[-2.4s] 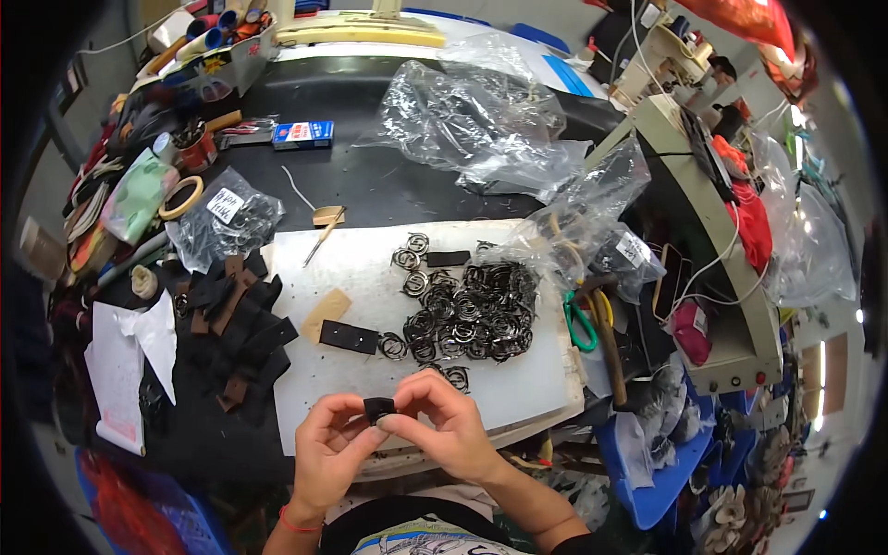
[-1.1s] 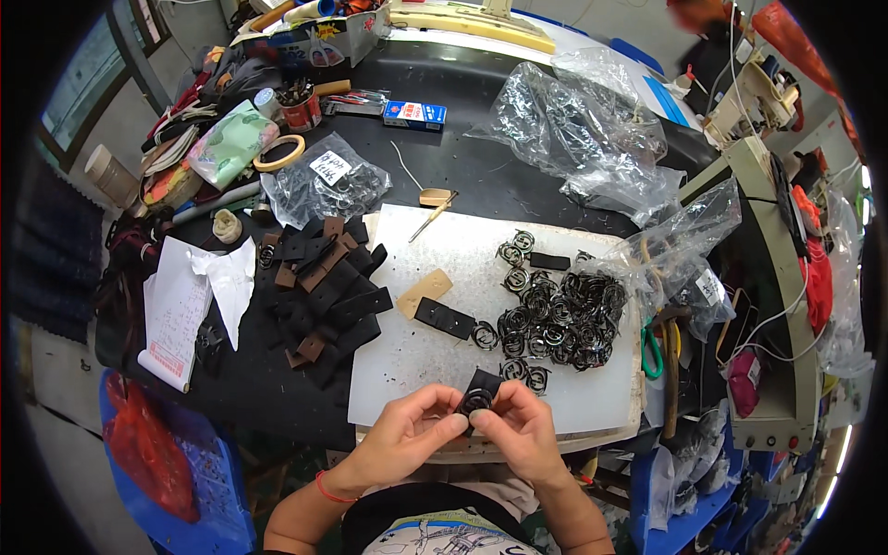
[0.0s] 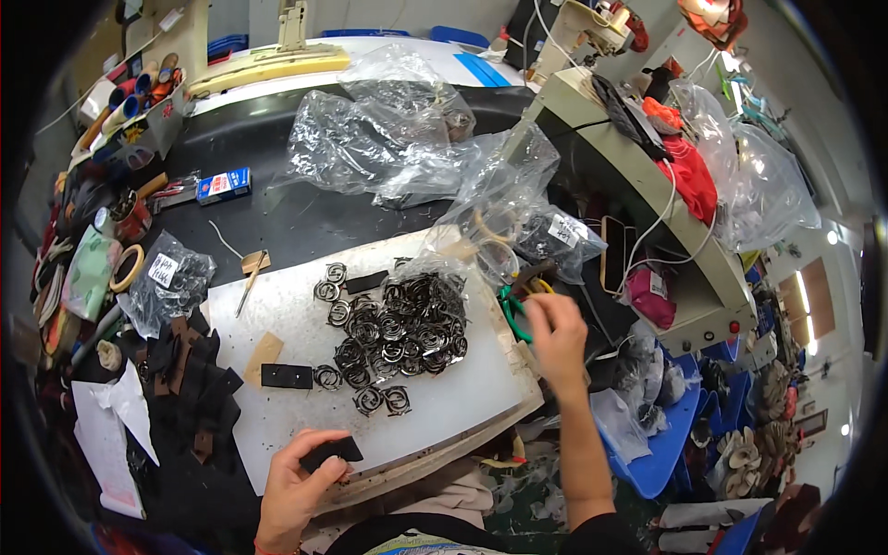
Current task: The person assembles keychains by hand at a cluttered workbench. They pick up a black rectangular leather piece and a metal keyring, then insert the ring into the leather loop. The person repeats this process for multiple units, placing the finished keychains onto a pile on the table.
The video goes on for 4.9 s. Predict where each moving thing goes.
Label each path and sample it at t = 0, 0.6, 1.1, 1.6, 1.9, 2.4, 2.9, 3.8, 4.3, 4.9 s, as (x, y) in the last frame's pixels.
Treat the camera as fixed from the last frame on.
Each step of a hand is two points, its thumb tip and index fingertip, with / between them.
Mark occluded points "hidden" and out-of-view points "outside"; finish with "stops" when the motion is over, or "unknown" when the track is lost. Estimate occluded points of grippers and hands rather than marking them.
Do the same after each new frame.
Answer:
black leather piece: (332, 454) (328, 453) (323, 442) (316, 431) (330, 433) (329, 437) (329, 441) (292, 442) (320, 428) (330, 427)
red-handled thread snips: hidden hidden hidden hidden hidden (389, 427) (360, 432) (409, 429) (371, 417) (355, 436)
wooden-handled hammer: (534, 272) (563, 279) (554, 276) stops
green-handled scissors: (513, 312) (513, 312) (520, 296) (514, 259) (507, 274) stops
yellow-handled scissors: (537, 289) (537, 289) (531, 273) (533, 244) stops
left hand: (341, 464)/(339, 434) (327, 454)/(327, 436) (328, 446)/(320, 424) (330, 440)/(325, 416) (344, 438)/(336, 408) (341, 437)/(338, 419) (342, 445)/(336, 425) (328, 445)/(320, 429) (325, 447)/(324, 409) (327, 452)/(325, 419)
right hand: (527, 317)/(533, 307) (522, 254)/(530, 245) (524, 303)/(525, 291) (524, 301)/(521, 283) (527, 309)/(528, 296) (394, 441)/(385, 410) (369, 443)/(360, 415) (373, 446)/(383, 427) (361, 436)/(367, 408) (353, 450)/(361, 436)

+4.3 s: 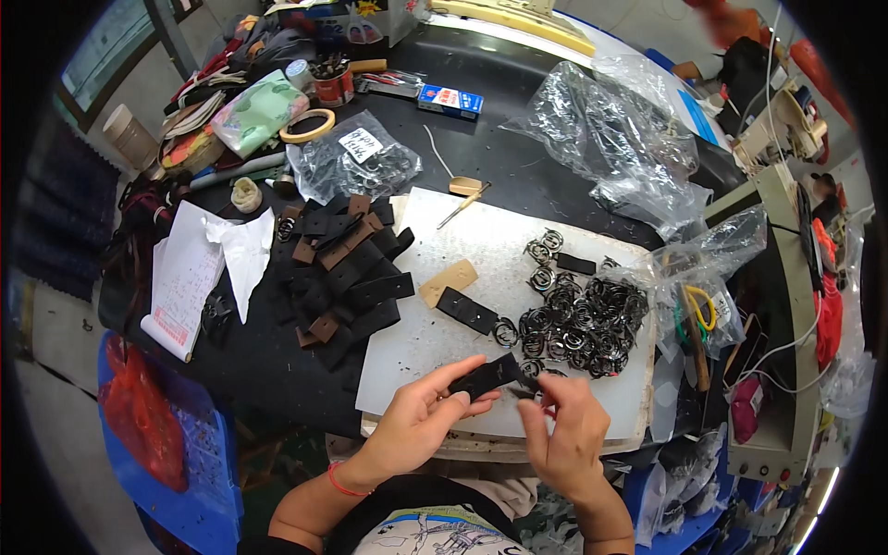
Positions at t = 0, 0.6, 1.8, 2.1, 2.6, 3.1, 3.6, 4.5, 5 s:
black leather piece: (484, 377) (489, 380) (486, 395) (483, 399) (472, 400) (465, 322) (443, 316) (484, 204) (484, 204)
round metal ring fitting: hidden (485, 395) (486, 397) (482, 401) (473, 401) (467, 323) (474, 279) (485, 201) (485, 201)
black leather piece: (468, 311) (468, 311) (468, 311) (468, 311) (468, 311) (468, 311) (470, 324) (483, 215) (483, 215)
red-handled thread snips: (534, 390) (499, 398) (536, 394) (537, 388) (523, 383) (523, 319) (532, 322) (599, 362) (528, 407)
round metal ring fitting: (531, 369) (531, 369) (531, 369) (531, 369) (531, 369) (531, 369) (531, 369) (528, 372) (490, 391)
left hand: (470, 396)/(483, 359) (459, 400)/(476, 368) (472, 411)/(479, 374) (462, 404)/(471, 386) (465, 406)/(473, 395) (451, 334)/(446, 304) (446, 340)/(472, 300) (530, 368)/(516, 360) (484, 378)/(469, 405)
right hand: (511, 402)/(537, 380) (488, 411)/(506, 401) (502, 413)/(510, 370) (497, 406)/(500, 380) (489, 400)/(487, 380) (487, 339)/(493, 313) (519, 329)/(527, 316) (569, 359)/(565, 359) (499, 402)/(507, 385)

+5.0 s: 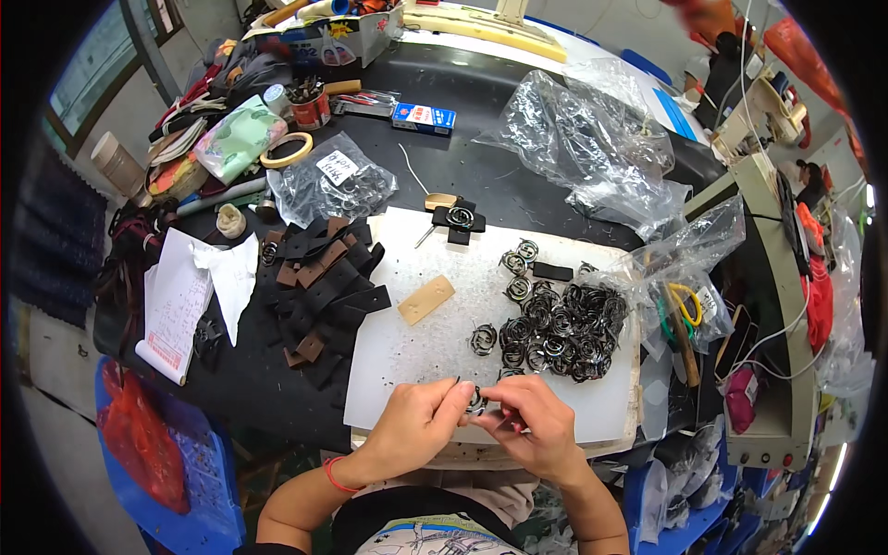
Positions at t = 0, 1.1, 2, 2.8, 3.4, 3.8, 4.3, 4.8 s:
red-handled thread snips: (512, 415) (474, 411) (523, 387) (489, 405) (520, 389) (516, 408) (508, 406) (501, 397)
round metal ring fitting: (475, 401) (446, 402) (478, 380) (443, 396) (451, 386) (470, 399) (464, 401) (456, 405)
black leather piece: hidden hidden (316, 327) (431, 377) (440, 376) (462, 382) (460, 385) (451, 396)
left hand: (466, 389)/(454, 416) (434, 381)/(442, 409) (344, 328)/(340, 309) (423, 371)/(433, 358) (432, 391)/(440, 361) (449, 407)/(462, 374) (445, 406)/(457, 378) (449, 420)/(452, 385)
right hand: (483, 412)/(489, 395) (461, 410)/(458, 392) (476, 388)/(484, 381) (449, 401)/(454, 388) (469, 385)/(492, 372) (467, 408)/(478, 391) (465, 405)/(473, 396) (457, 406)/(466, 397)

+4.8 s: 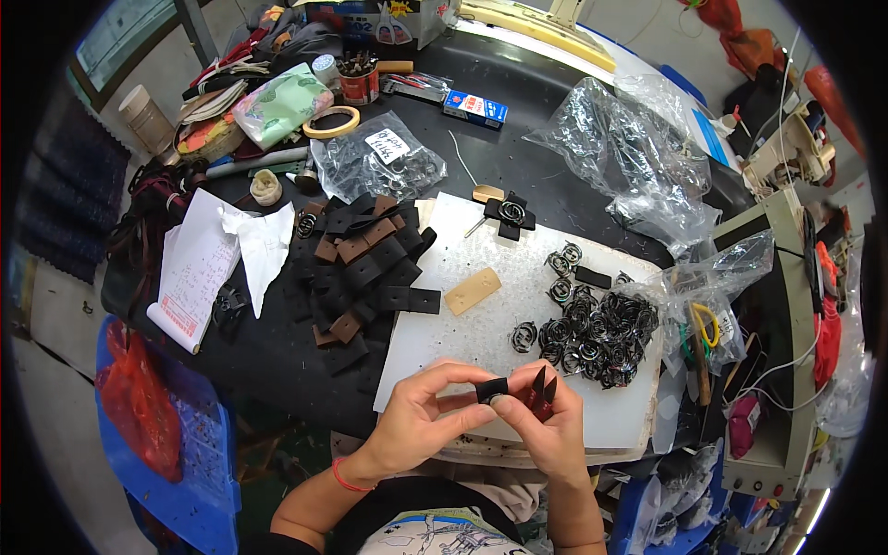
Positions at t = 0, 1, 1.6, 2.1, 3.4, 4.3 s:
red-handled thread snips: (538, 395) (524, 394) (511, 406) (525, 400) (523, 389) (490, 394)
round metal ring fitting: (493, 400) (478, 389) hidden hidden hidden (471, 393)
black leather piece: (490, 390) (479, 376) (471, 373) (478, 390) (469, 370) (478, 386)
left hand: (487, 414)/(492, 379) (472, 414)/(469, 368) (459, 395)/(465, 355) (484, 405)/(483, 374) (457, 389)/(467, 348) (455, 397)/(472, 365)
right hand: (495, 401)/(504, 392) (482, 405)/(485, 388) (498, 408)/(488, 384) (488, 390)/(496, 386) (494, 398)/(516, 366) (484, 406)/(501, 404)

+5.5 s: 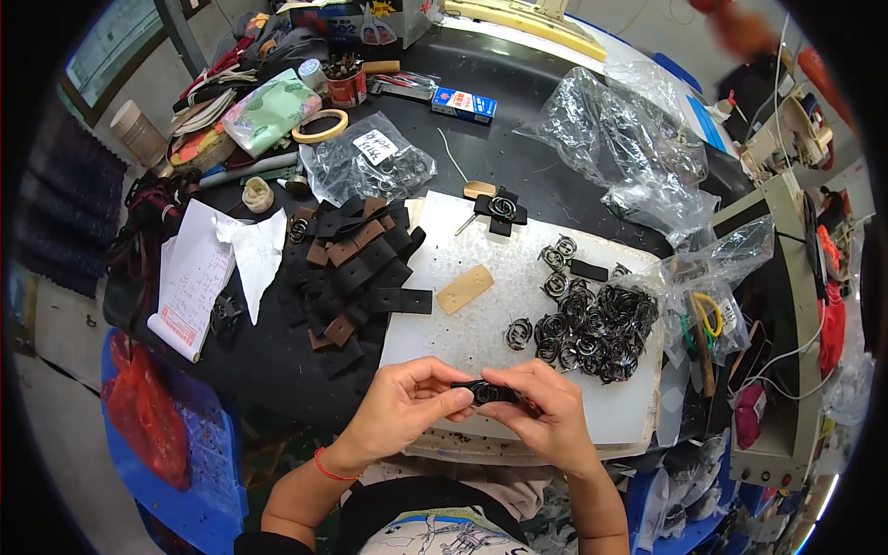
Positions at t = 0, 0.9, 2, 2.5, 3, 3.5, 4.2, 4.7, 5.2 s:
red-handled thread snips: (527, 405) (540, 396) (539, 412) (518, 395) (498, 432) (538, 410) (530, 389) (532, 392) (518, 399)
round metal ring fitting: (487, 394) (500, 234) stops
black leather piece: (486, 393) (500, 234) stops
round metal ring fitting: hidden (524, 343) (491, 381) (472, 405) (465, 400) (489, 390) stops
black leather piece: (401, 301) (401, 301) (401, 301) (401, 301) (401, 301) (412, 298) (445, 348) (481, 370) (483, 379)
left hand: (465, 394)/(472, 377) (510, 348)/(531, 355) (489, 380)/(497, 376) (465, 374)/(475, 401) (457, 367)/(468, 402) (437, 317)/(433, 306) (433, 323)/(445, 316) (466, 366)/(474, 354) (470, 397)/(478, 374)
right hand: (487, 410)/(489, 370) (529, 379)/(535, 347) (500, 398)/(508, 386) (486, 404)/(488, 381) (472, 415)/(480, 392) (492, 399)/(506, 394) (488, 396)/(492, 380) stops

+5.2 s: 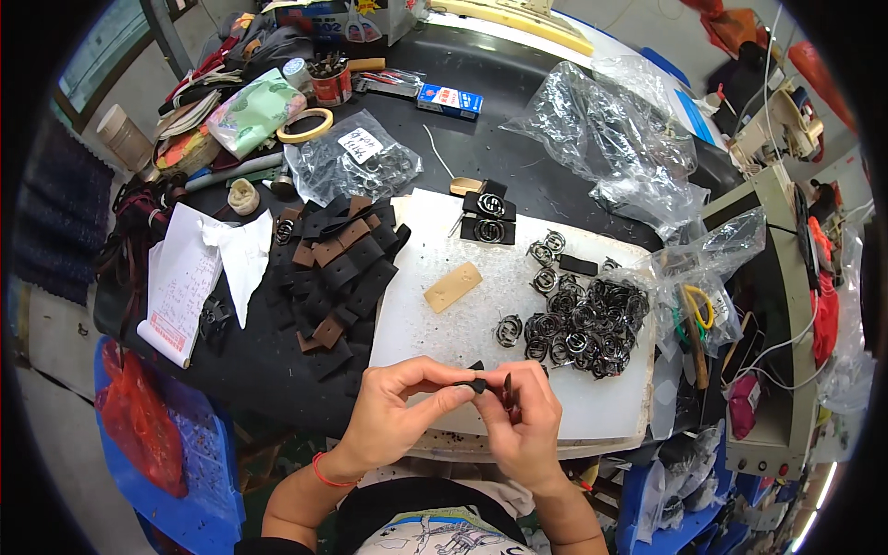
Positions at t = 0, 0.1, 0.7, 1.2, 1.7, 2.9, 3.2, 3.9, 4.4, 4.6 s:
red-handled thread snips: (509, 398) (514, 403) (522, 409) (515, 394) (528, 389) (542, 413) (518, 416) (516, 407) (519, 379) (527, 384)
round metal ring fitting: (480, 388) (481, 389) (480, 398) (472, 395) (478, 395) (485, 407) (476, 397) (470, 382) stops
left hand: (460, 398)/(468, 374) (460, 398)/(468, 371) (463, 386)/(475, 366) (466, 406)/(473, 378) (466, 410)/(474, 379) (467, 416)/(474, 387) (464, 396)/(472, 378) (454, 362)/(461, 356) (468, 392)/(469, 369) (466, 400)/(469, 371)
right hand: (473, 393)/(486, 374) (478, 396)/(507, 373) (483, 404)/(494, 388) (480, 398)/(488, 385) (483, 402)/(488, 378) (484, 413)/(501, 394) (476, 405)/(487, 390) (474, 391)/(483, 378) (475, 384)/(483, 370) (479, 386)/(487, 367)

